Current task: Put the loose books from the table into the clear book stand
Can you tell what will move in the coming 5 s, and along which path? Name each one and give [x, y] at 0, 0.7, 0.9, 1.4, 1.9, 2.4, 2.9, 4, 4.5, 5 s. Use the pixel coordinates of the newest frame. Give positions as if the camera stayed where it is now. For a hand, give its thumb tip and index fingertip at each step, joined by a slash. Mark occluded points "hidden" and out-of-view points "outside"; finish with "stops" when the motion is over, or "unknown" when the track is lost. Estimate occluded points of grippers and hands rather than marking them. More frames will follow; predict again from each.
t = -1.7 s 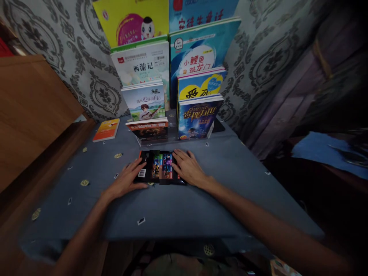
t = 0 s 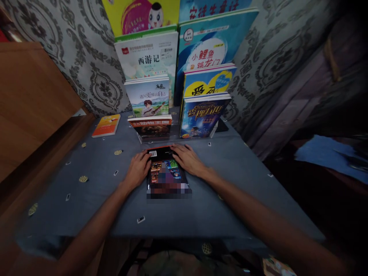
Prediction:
red and black book: [167, 170] [165, 169] [166, 170] [165, 171] [164, 172] [164, 172] [164, 170] [163, 172] [171, 157] [158, 157]
left hand: [149, 160]/[152, 155] [178, 196]/[189, 190] [174, 198]/[187, 194] [151, 209]/[162, 197] [152, 207]/[160, 198] [155, 172]/[153, 162] [154, 164]/[150, 156] [149, 166]/[140, 147] [148, 162]/[149, 159] [150, 165]/[149, 159]
right hand: [174, 155]/[169, 149] [174, 155]/[169, 149] [174, 154]/[169, 149] [166, 174]/[160, 165] [170, 193]/[161, 182] [175, 172]/[171, 162] [176, 171]/[171, 159] [172, 170]/[166, 160] [186, 157]/[177, 160] [177, 158]/[170, 157]

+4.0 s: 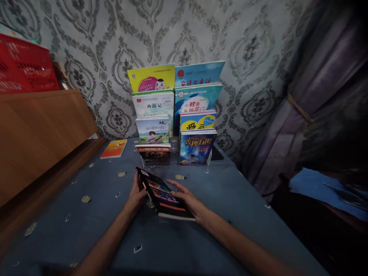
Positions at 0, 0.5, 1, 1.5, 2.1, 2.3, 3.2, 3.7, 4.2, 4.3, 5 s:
red and black book: [163, 195] [170, 181] [159, 179] [160, 179] [159, 191] [161, 192] [164, 196] [164, 197] [154, 200] stops
left hand: [150, 187]/[143, 170] [149, 184]/[150, 181] [151, 186]/[151, 182] [145, 183]/[149, 181] [148, 181]/[150, 181] [151, 185]/[148, 179] [153, 180]/[154, 175] [153, 180]/[155, 175] [155, 179]/[160, 174] [163, 181]/[166, 178] [175, 186]/[172, 186]
right hand: [170, 193]/[166, 183] [183, 181]/[175, 183] [174, 181]/[169, 180] [173, 184]/[172, 190] [170, 189]/[177, 199] [171, 189]/[179, 198] [178, 189]/[183, 198] [163, 186]/[160, 181] [179, 177]/[173, 175] [181, 177]/[175, 175] [184, 173]/[177, 170]

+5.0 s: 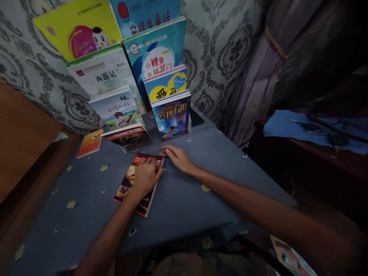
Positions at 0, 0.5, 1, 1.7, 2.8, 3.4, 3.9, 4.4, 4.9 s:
red and black book: [140, 183] [140, 183] [139, 184] [139, 182] [139, 174] stops
left hand: [159, 165]/[157, 165] [160, 166]/[157, 165] [161, 167]/[160, 159] [161, 167]/[164, 159] [156, 161]/[156, 151] [152, 170]/[155, 160] [151, 201]/[154, 186] [148, 199]/[152, 192] [148, 199]/[153, 193]
right hand: [165, 149]/[158, 148] [165, 150]/[158, 149] [163, 155]/[158, 155] [167, 165]/[160, 166] [165, 159]/[152, 155] [166, 168]/[151, 164] [167, 191]/[151, 189] [168, 196]/[150, 197] [167, 195]/[149, 199]

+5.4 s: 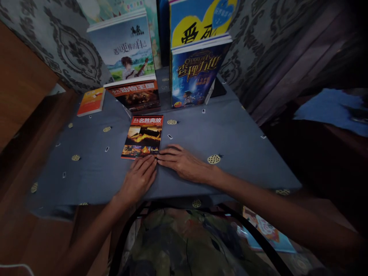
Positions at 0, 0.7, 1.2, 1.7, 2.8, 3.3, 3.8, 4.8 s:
red and black book: [143, 136] [143, 137] [144, 139] [148, 144] [136, 99] [132, 84] [132, 82] [140, 88]
left hand: [155, 171]/[160, 161] [154, 172]/[160, 163] [137, 145]/[136, 136] [132, 138]/[131, 135] [118, 98]/[116, 93] [112, 85]/[111, 75] [109, 81]/[108, 72] [118, 91]/[114, 83]
right hand: [169, 166]/[155, 165] [169, 166]/[154, 167] [157, 147]/[153, 141] [162, 139]/[153, 132] [153, 95]/[153, 96] [152, 79]/[148, 77] [152, 74]/[148, 74] [160, 85]/[157, 82]

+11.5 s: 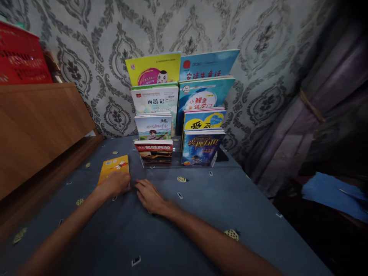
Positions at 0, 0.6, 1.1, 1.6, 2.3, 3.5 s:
orange and yellow book: hidden [117, 179] [129, 194] [140, 197] stops
right hand: [137, 192]/[133, 188] [138, 189]/[133, 183] [141, 190]/[135, 187] [142, 210]/[137, 208] [115, 213]/[107, 212] [153, 190]/[151, 178]

